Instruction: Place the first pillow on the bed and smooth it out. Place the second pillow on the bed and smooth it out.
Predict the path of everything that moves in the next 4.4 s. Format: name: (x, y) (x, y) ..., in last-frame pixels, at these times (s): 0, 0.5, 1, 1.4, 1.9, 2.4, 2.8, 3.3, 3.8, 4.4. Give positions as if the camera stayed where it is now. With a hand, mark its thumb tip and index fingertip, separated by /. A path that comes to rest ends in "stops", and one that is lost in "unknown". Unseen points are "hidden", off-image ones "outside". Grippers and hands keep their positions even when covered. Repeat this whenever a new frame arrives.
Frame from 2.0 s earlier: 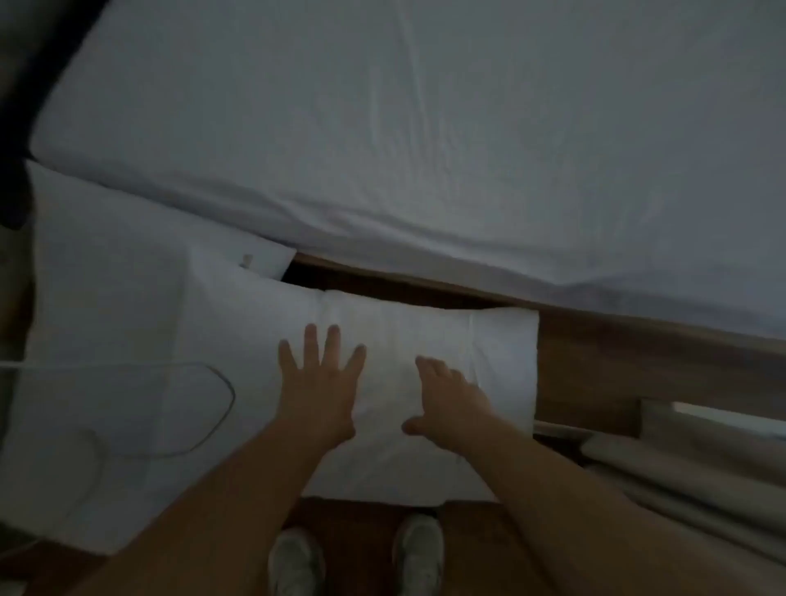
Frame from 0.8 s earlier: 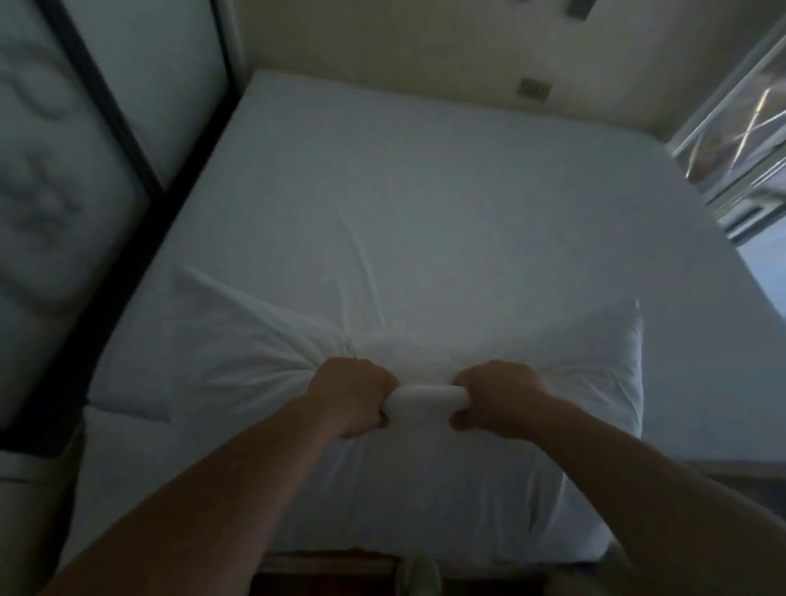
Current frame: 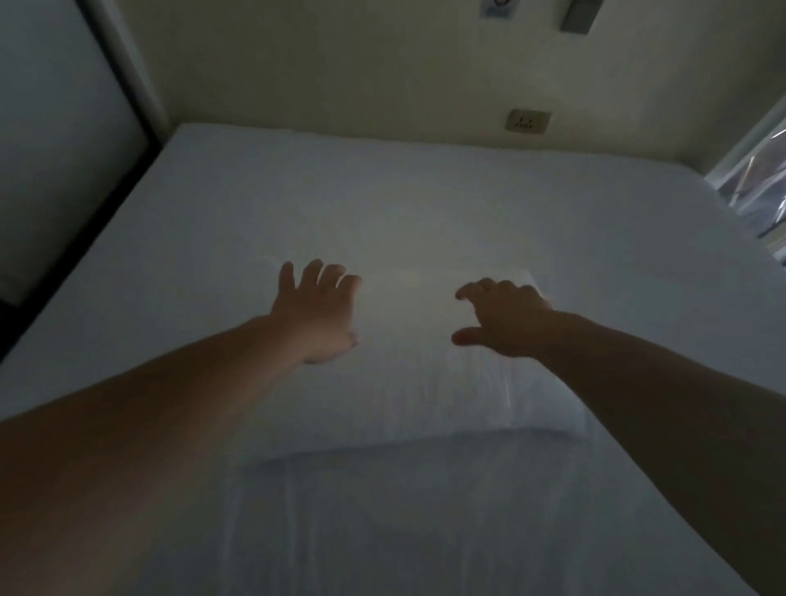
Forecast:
white pillow with gold lettering: outside outside outside outside outside outside outside (148, 449) (232, 337) (282, 330)
left hand: (357, 332)/(354, 274) (326, 349)/(308, 291) (61, 559)/(44, 477) outside outside outside outside outside outside (159, 293)/(118, 271)
right hand: (451, 334)/(458, 289) (380, 353)/(391, 312) (160, 521)/(190, 437) outside outside outside outside outside (112, 331)/(78, 280) (149, 247)/(187, 211)

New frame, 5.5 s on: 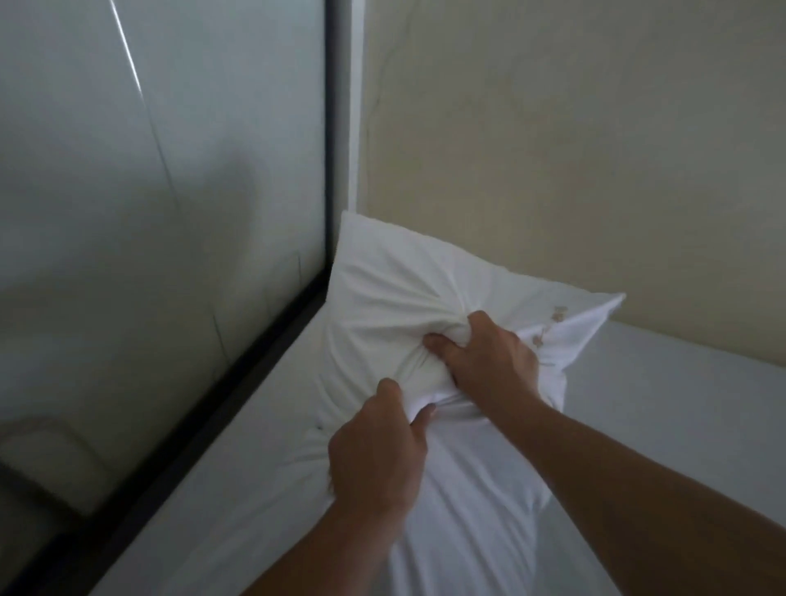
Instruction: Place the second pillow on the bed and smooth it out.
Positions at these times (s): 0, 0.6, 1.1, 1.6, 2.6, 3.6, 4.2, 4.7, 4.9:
white pillow with gold lettering: (430, 418) (398, 390) (381, 394) (411, 335) (408, 342) (385, 385) stops
left hand: (437, 399)/(400, 406) (399, 430)/(353, 387) (401, 409)/(373, 401) (403, 338)/(373, 336) (419, 329)/(404, 307) (389, 320)/(380, 303) (391, 392)/(371, 363) (361, 376)/(340, 356) (327, 406)/(317, 384)
right hand: (427, 331)/(464, 339) (405, 319)/(440, 304) (407, 337)/(440, 338) (437, 270)/(458, 282) (413, 308)/(423, 291) (474, 325)/(494, 316) (387, 362)/(391, 334) (411, 347)/(426, 323) (393, 357)/(410, 329)

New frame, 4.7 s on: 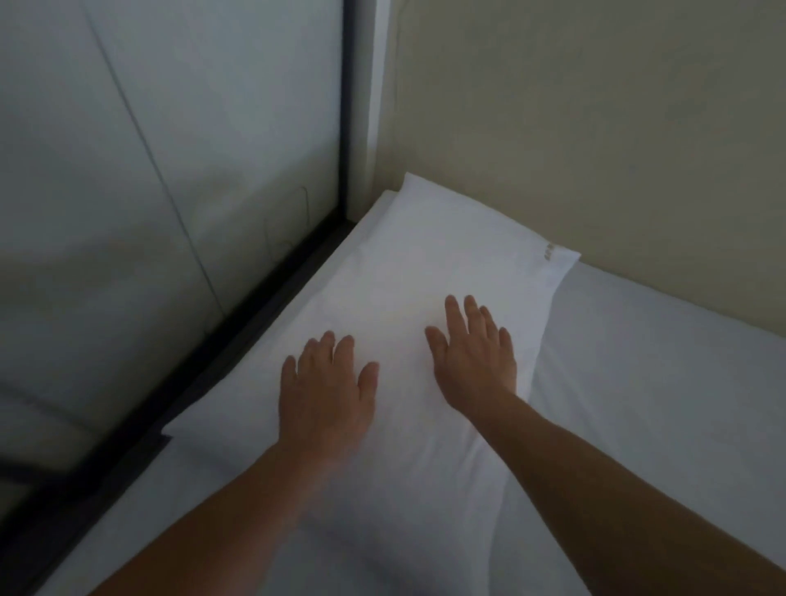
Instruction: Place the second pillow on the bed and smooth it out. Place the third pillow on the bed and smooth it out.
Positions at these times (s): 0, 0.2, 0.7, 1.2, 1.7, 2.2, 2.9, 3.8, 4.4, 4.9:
left hand: (371, 362)/(346, 331) (326, 401)/(315, 369) outside unknown
right hand: (436, 327)/(456, 296) (414, 342)/(436, 306) (346, 527)/(381, 414) outside outside outside outside outside unknown

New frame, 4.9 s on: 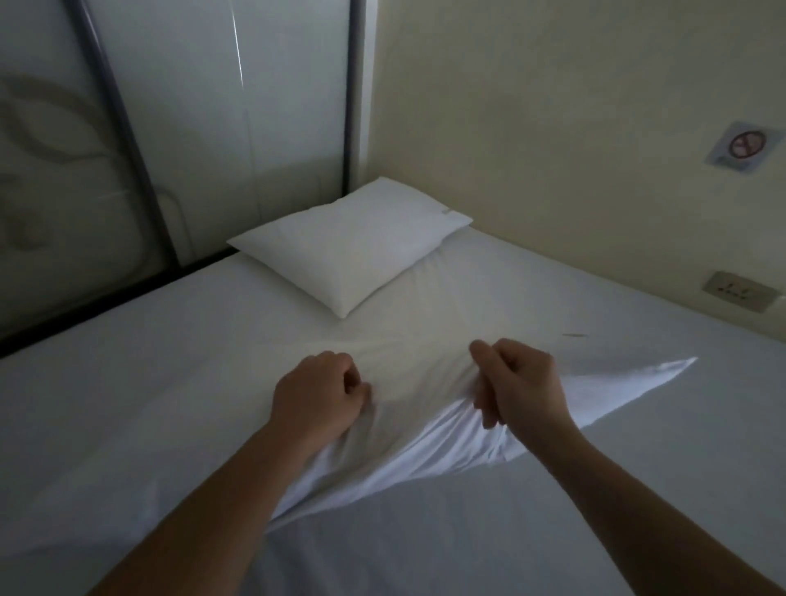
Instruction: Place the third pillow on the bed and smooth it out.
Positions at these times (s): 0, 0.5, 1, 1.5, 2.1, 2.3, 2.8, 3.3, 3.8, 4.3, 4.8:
white pillow with gold lettering: (368, 424) (362, 462) (344, 474) (342, 457) (82, 370) (97, 362) (108, 361) (33, 375) (66, 362) (91, 366) (91, 377)
left hand: (370, 383)/(355, 386) (347, 437)/(311, 386) (334, 440)/(309, 413) (300, 421)/(270, 418) (45, 344)/(12, 337) (82, 338)/(50, 320) (75, 384)/(40, 403) outside (2, 341)/outside (18, 336)/(1, 346) outside
right hand: (475, 345)/(487, 386) (431, 407)/(445, 390) (409, 433)/(430, 444) (411, 370)/(431, 388) (142, 283)/(173, 285) (147, 317)/(165, 299) (185, 296)/(215, 281) (133, 256)/(154, 269) (181, 253)/(200, 268) (127, 286)/(141, 279) (186, 268)/(200, 248)

